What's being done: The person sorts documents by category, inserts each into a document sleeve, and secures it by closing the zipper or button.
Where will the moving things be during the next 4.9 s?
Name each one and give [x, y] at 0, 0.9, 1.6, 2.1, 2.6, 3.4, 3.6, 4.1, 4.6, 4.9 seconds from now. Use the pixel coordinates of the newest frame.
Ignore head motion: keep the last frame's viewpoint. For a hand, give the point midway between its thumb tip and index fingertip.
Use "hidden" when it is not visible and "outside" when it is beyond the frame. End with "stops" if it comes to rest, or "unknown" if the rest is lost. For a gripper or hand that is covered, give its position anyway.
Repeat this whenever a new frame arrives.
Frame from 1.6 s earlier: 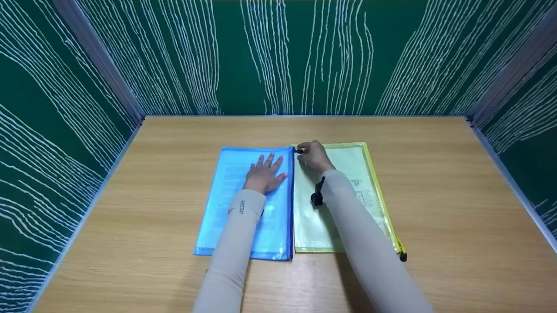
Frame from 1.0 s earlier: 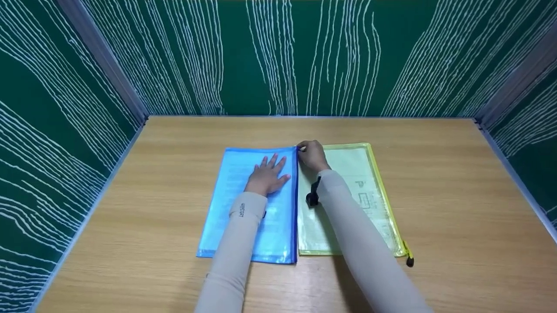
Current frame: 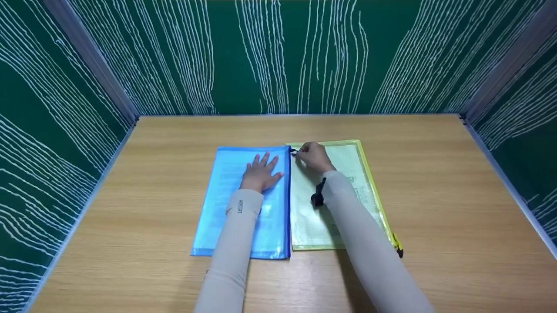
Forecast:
right hand: [309, 154] [299, 151] [302, 150] [314, 151] [317, 156] [317, 164] [317, 164] [314, 164] stops

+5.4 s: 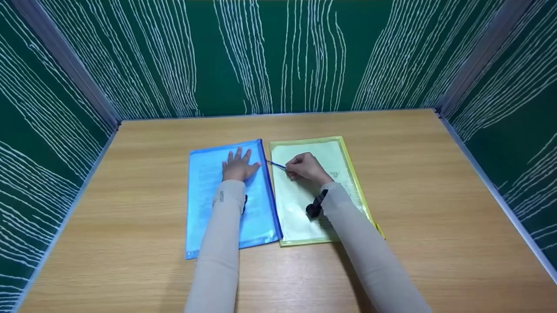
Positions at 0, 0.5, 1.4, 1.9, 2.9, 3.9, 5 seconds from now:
right hand: [297, 167] [299, 172] [301, 179] [302, 183] [308, 195] [315, 208] [327, 223]

